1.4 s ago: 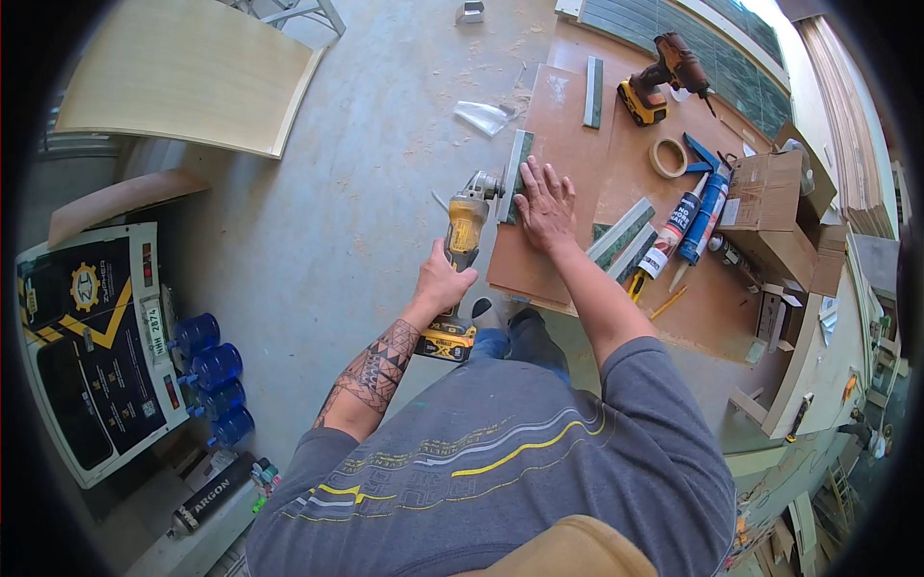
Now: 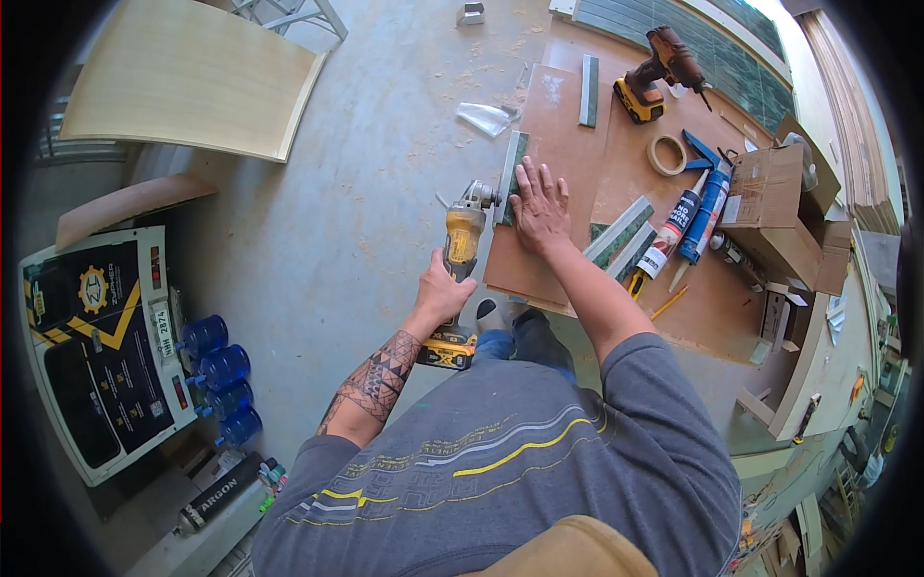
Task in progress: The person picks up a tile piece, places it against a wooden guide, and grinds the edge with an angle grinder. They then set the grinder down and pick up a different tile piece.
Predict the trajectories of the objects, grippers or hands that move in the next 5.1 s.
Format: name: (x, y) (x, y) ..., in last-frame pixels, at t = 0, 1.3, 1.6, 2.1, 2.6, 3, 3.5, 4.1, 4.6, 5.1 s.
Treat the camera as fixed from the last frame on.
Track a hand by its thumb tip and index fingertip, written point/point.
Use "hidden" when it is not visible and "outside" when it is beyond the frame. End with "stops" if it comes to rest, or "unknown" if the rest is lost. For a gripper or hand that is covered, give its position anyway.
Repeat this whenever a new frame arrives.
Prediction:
yellow cordless angle grinder: (458, 265) (361, 350) (357, 350) (359, 339) (364, 353) (362, 351) (365, 348) (365, 348) (361, 351) (377, 348)
green and white tile strip: (511, 177) (542, 172) (548, 184) stops
left hand: (470, 280)/(447, 254) (383, 359)/(365, 349) (378, 358)/(360, 348) (378, 350)/(362, 341) (378, 359)/(360, 351) (377, 359)/(360, 351) (379, 355)/(362, 348) (379, 356)/(363, 349) (380, 357)/(365, 349) (396, 359)/(378, 349)
right hand: (514, 198)/(520, 166) (535, 202)/(558, 178) (534, 243)/(536, 225) (522, 232)/(530, 228) (534, 283)/(542, 283) (576, 314)/(583, 314) (609, 310)/(613, 314) (624, 308)/(632, 314) (576, 295)/(577, 302) (599, 243)/(602, 249)

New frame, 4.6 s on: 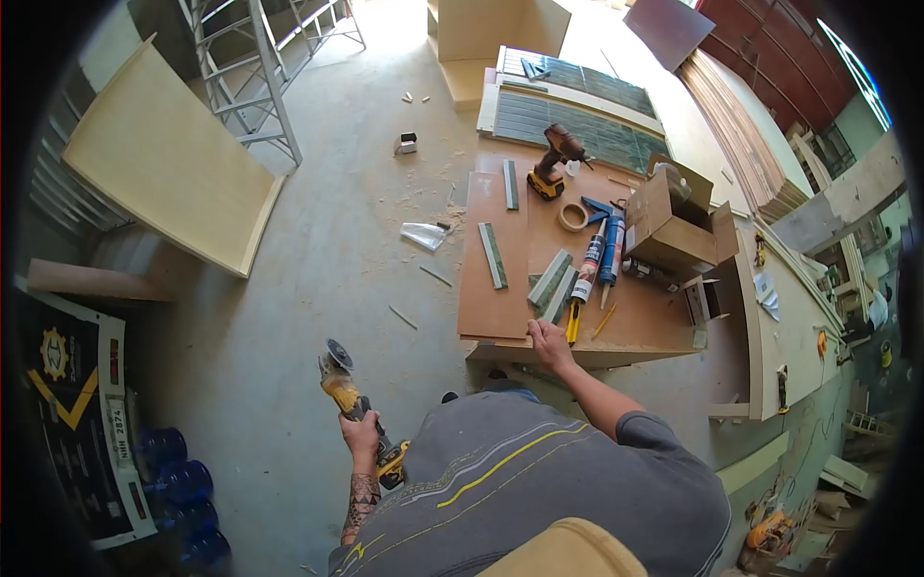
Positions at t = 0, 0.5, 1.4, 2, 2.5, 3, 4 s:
yellow cordless angle grinder: (355, 410) (372, 401) (375, 393) (372, 391) (371, 394) (370, 400) (365, 413)
left hand: (374, 412)/(358, 409) (391, 409)/(372, 404) (395, 399)/(375, 394) (391, 397)/(372, 394) (390, 400)/(371, 396) (390, 406)/(370, 402) (386, 417)/(365, 413)
right hand: (530, 322)/(532, 332) (537, 282)/(540, 290) (529, 298)/(543, 287) (527, 305)/(541, 288) (527, 305)/(541, 287) (527, 303)/(541, 288) (536, 274)/(565, 263)

